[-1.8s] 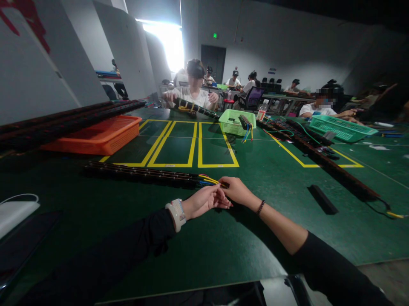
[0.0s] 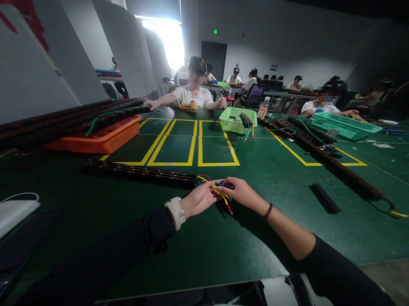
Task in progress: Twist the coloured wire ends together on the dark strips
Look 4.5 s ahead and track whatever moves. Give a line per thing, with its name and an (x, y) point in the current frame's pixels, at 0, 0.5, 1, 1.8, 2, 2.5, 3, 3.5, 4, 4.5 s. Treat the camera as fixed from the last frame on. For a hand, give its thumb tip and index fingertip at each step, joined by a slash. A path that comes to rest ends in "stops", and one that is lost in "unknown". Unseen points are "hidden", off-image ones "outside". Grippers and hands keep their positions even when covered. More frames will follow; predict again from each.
left hand: (218, 182)/(226, 180) (217, 185)/(222, 184) (218, 185)/(224, 185) (216, 179)/(227, 179) (216, 179)/(227, 176) (216, 177)/(224, 181) (216, 180)/(219, 184) (215, 179)/(219, 185) (213, 178)/(217, 188) (214, 180)/(218, 188)
right hand: (219, 187)/(222, 188) (217, 179)/(209, 180) (218, 176)/(211, 177) (220, 184)/(221, 190) (219, 186)/(217, 195) (220, 187)/(216, 187) (220, 192)/(215, 185) (223, 199)/(215, 197) (228, 177)/(226, 178) (226, 182)/(223, 181)

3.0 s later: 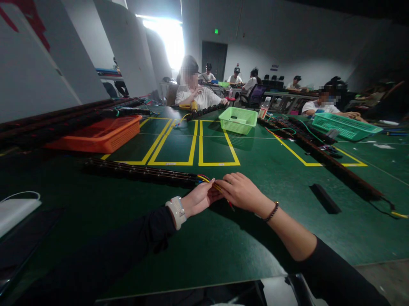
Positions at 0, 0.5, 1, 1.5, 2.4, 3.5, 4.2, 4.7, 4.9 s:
left hand: (216, 180)/(219, 184) (216, 178)/(220, 185) (214, 178)/(218, 188) (215, 180)/(218, 188) (214, 177)/(219, 187) (215, 180)/(216, 187) (217, 179)/(221, 188) (224, 186)/(221, 194) (225, 187)/(219, 198)
right hand: (221, 191)/(216, 185) (224, 199)/(215, 197) (229, 177)/(227, 177) (226, 182)/(224, 180) (225, 204)/(221, 201) (225, 186)/(223, 182) (227, 185)/(220, 181) (227, 188)/(222, 190) (225, 178)/(221, 177)

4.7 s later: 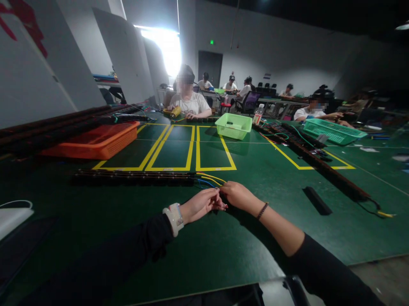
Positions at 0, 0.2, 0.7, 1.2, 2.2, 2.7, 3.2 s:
dark strip with yellow and blue wires: (144, 178) (142, 178) (141, 177) (142, 175) (237, 117) (234, 123) (229, 123)
left hand: (221, 190)/(219, 199) (223, 192)/(217, 202) (225, 196)/(219, 207) stops
right hand: (225, 192)/(220, 194) (223, 183)/(219, 181) (190, 185)/(189, 170) (188, 181)/(191, 172) (254, 129)/(265, 126) (247, 127)/(257, 123) (235, 124)/(239, 124)

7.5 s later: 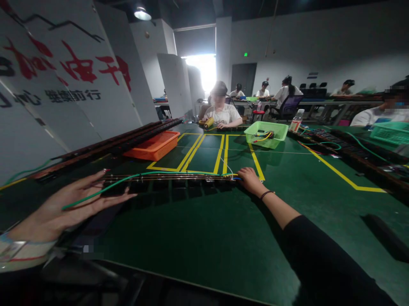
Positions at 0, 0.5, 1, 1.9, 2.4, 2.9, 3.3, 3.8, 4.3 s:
dark strip with long green wire and white cable tie: (176, 179) (195, 175) (190, 182) (190, 186) (183, 185) stops
left hand: (100, 173)/(120, 177) (127, 177)/(148, 170) (147, 176)/(144, 171) (239, 202)/(248, 212) (231, 196)/(233, 198) (231, 195)/(235, 198) (230, 192)/(237, 199) (229, 193)/(239, 199) (229, 192)/(237, 196)
right hand: (238, 179)/(235, 175) (243, 185)/(241, 185) (228, 192)/(229, 190) (233, 202)/(233, 203) (233, 204)/(232, 204) (235, 209)/(238, 204) (244, 197)/(243, 198) (242, 193)/(235, 189) (240, 203)/(244, 202)

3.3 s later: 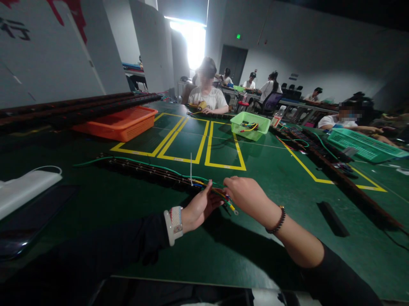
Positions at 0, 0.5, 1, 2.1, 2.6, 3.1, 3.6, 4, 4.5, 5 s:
left hand: (213, 183)/(220, 190) (211, 183)/(221, 190) (212, 182)/(220, 186) (214, 181)/(220, 184) (213, 180)/(222, 184) (211, 180)/(218, 191) (213, 179)/(219, 185) (216, 180)/(227, 197) stops
right hand: (227, 188)/(226, 188) (224, 183)/(217, 179) (222, 194)/(226, 193) (221, 182)/(222, 182) (227, 189)/(229, 191) (226, 184)/(227, 184) (218, 195)/(217, 187) (224, 187)/(220, 189) (219, 180)/(217, 171) (216, 184)/(215, 181)

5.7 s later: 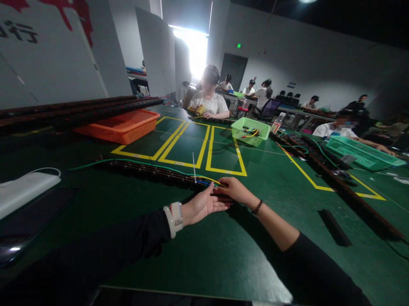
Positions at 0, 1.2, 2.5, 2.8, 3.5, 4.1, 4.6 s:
right hand: (215, 188)/(218, 191) (221, 197)/(225, 201) (226, 183)/(225, 184) (227, 181)/(220, 175) (228, 197)/(224, 190) (229, 194)/(220, 188) (226, 197)/(219, 189)

